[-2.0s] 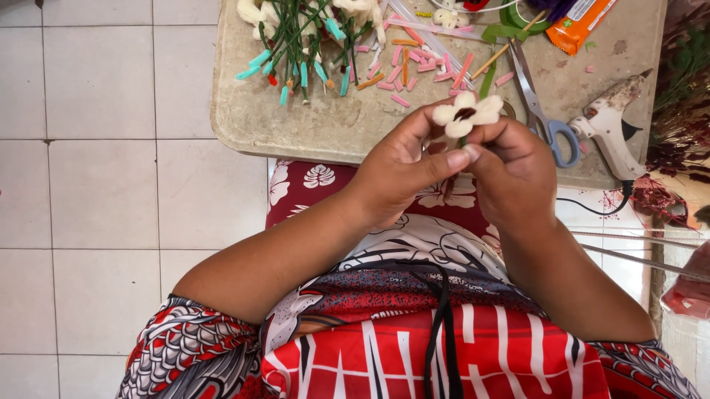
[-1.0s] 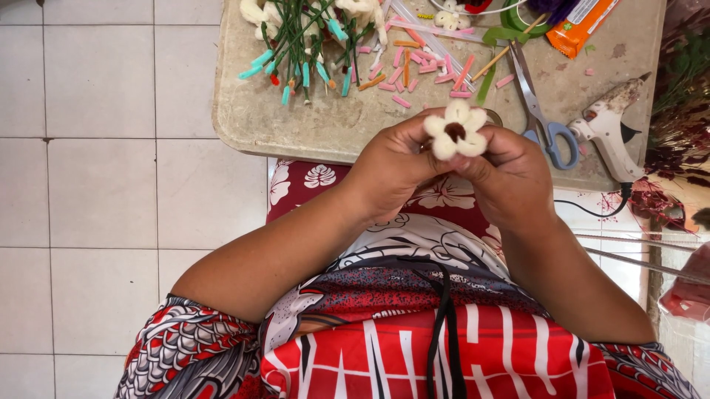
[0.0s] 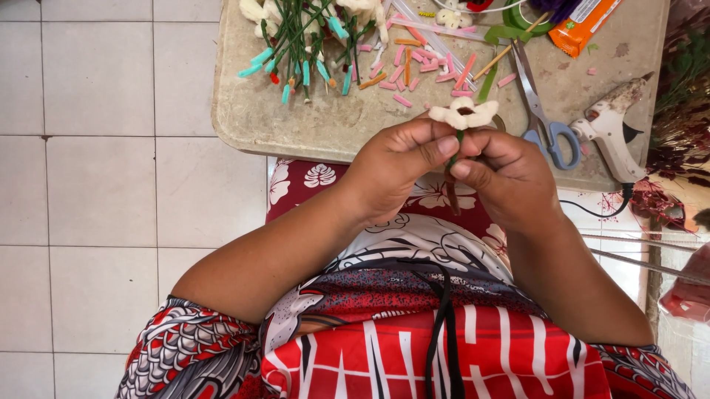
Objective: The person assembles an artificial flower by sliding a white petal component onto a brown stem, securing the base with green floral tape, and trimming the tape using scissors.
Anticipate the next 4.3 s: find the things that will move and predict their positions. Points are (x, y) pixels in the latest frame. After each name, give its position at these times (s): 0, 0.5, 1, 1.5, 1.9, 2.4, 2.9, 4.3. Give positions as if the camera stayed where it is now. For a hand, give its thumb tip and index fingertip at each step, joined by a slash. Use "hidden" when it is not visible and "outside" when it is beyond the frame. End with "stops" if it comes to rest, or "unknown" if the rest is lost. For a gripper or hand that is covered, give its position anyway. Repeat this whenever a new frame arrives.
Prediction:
white flower with brown center and stem: (463, 119) (469, 116) (462, 111) (468, 114) (464, 107) (482, 106) (472, 113) (479, 81)
left hand: (451, 141)/(460, 154) (460, 149)/(456, 154) (462, 165)/(463, 121) (454, 143)/(466, 152) (465, 163)/(457, 143) (451, 141)/(465, 145) (457, 156)/(452, 151) (459, 153)/(468, 123)
right hand: (456, 163)/(463, 165) (456, 159)/(457, 158) (451, 164)/(452, 164) (454, 174)/(462, 172) (459, 162)/(463, 160) (452, 166)/(459, 167) (441, 163)/(444, 175) (464, 160)/(469, 161)

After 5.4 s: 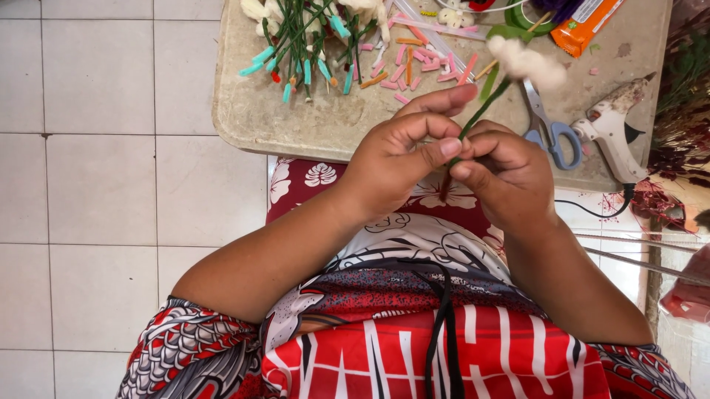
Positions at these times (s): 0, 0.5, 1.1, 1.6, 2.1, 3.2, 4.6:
white flower with brown center and stem: (519, 69) (471, 95) (444, 103) (500, 46) (498, 27) (486, 28) (381, 55)
roll of dark green floral tape: hidden hidden hidden hidden (446, 171) (455, 186) (452, 184)
left hand: (457, 146)/(466, 148) (473, 167)/(455, 155) (473, 163)/(472, 133) (457, 147)/(475, 148) (459, 147)/(464, 154) (454, 149)/(475, 154) (453, 148)/(461, 155)
right hand: (457, 167)/(458, 159) (462, 165)/(467, 166) (463, 158)/(468, 154) (464, 165)/(464, 160) (459, 166)/(471, 158) (458, 175)/(455, 172) (450, 177)/(453, 173)

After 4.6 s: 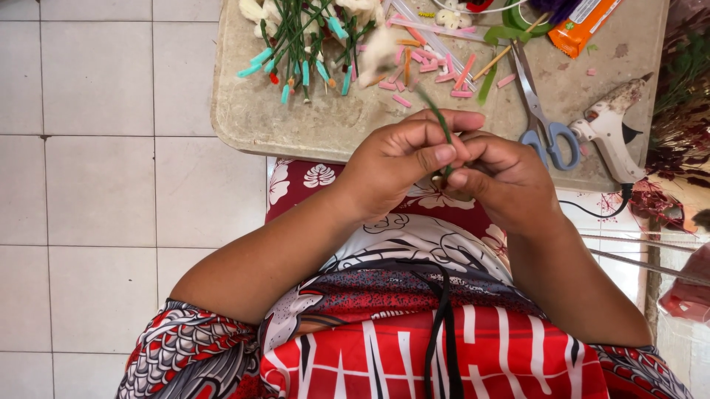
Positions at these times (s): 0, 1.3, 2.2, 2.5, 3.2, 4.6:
white flower with brown center and stem: (383, 58) (413, 67) (378, 29) (368, 27) (314, 27) (353, 32)
roll of dark green floral tape: (453, 186) (440, 197) (449, 174) hidden hidden (439, 113)
blue-handled scissors: (538, 114) (538, 114) (538, 114) (538, 114) (528, 145) (463, 207)
left hand: (454, 150)/(462, 157) (455, 151)/(467, 164) (427, 135)/(427, 142) (423, 128)/(421, 136) (401, 111)/(389, 113) (414, 113)/(413, 129)
right hand: (450, 178)/(454, 175) (451, 178)/(450, 170) (439, 155)/(443, 123) (471, 145)/(483, 121) (551, 181)/(560, 137) (469, 265)/(448, 203)

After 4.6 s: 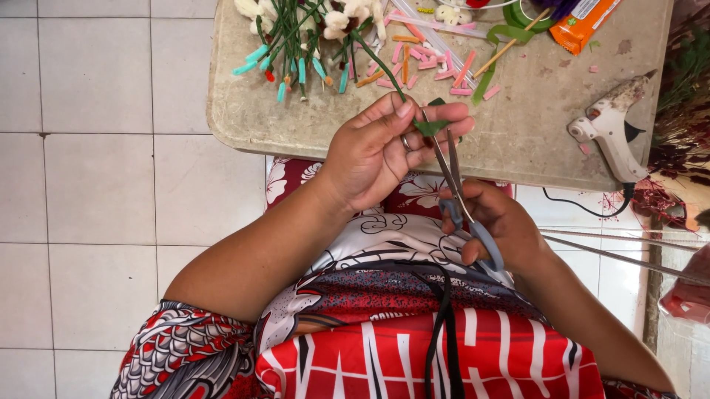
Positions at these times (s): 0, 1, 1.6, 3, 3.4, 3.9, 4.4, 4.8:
white flower with brown center and stem: (348, 24) (331, 15) (377, 22) (399, 30) (397, 36) (365, 72) (363, 90) (392, 52)
roll of dark green floral tape: (436, 106) (413, 92) hidden (435, 86) stops
blue-handled scissors: (459, 202) (515, 144) (526, 117) (521, 110) stops
left hand: (410, 107)/(410, 123) (399, 95)/(394, 110) (419, 84)/(407, 99) (465, 143)/(467, 158) (461, 131)/(460, 140) (458, 127)/(470, 136) (470, 145)/(472, 106) (476, 142)/(473, 134)
right hand: (467, 260)/(446, 199) (484, 189)/(514, 146) (536, 152)/(541, 135) (474, 166)/(474, 155) (483, 163)/(472, 146) (480, 154)/(484, 152) (488, 141)/(507, 149) (479, 144)/(506, 156)

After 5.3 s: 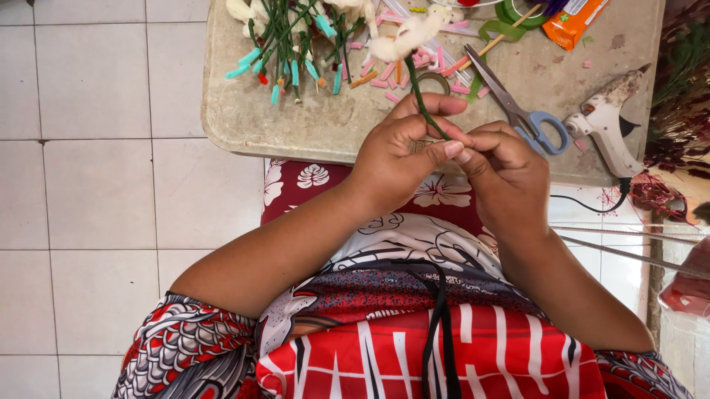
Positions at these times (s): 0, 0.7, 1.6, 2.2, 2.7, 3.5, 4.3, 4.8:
white flower with brown center and stem: (407, 41) (382, 73) (496, 211) (425, 66) (402, 52) (528, 2) (487, 2) outside
left hand: (461, 143)/(464, 134) (467, 148)/(462, 142) (473, 171)/(483, 144) (463, 168)/(468, 162) (459, 165)/(464, 143) (449, 140)/(451, 138) (444, 134)/(455, 128) (452, 136)/(456, 136)
right hand: (456, 147)/(460, 138) (464, 154)/(480, 155) (446, 177)/(469, 176) (433, 176)/(442, 181) (447, 166)/(470, 176) (441, 178)/(452, 155) (476, 149)/(475, 152) (453, 151)/(464, 138)

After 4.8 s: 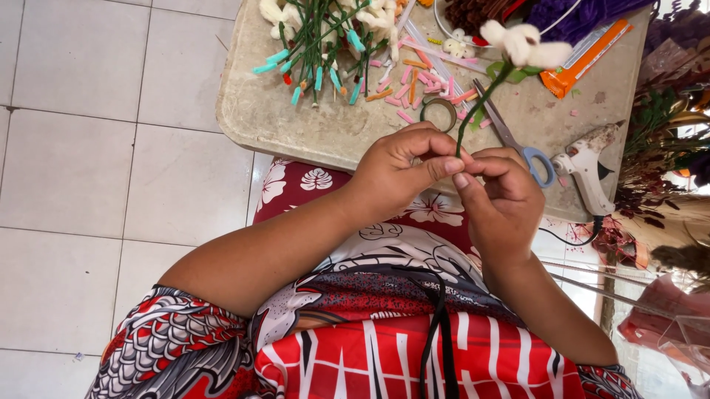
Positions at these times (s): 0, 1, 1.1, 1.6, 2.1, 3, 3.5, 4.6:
white flower with brown center and stem: (519, 49) (478, 81) (476, 63) (371, 105) (347, 155) (356, 96) (421, 76) (431, 188)
left hand: (462, 161)/(465, 161) (460, 163)/(465, 161) (455, 163)/(459, 163) (466, 158)/(467, 151) (466, 157)/(467, 151) (455, 160)/(451, 104) (451, 190)/(469, 140) (437, 194)/(442, 180)
right hand: (457, 174)/(468, 164) (467, 175)/(477, 154) (468, 176)/(474, 155) (478, 168)/(493, 181) (473, 161)/(496, 149) (457, 168)/(458, 159) (453, 202)/(462, 199) (473, 196)/(472, 192)

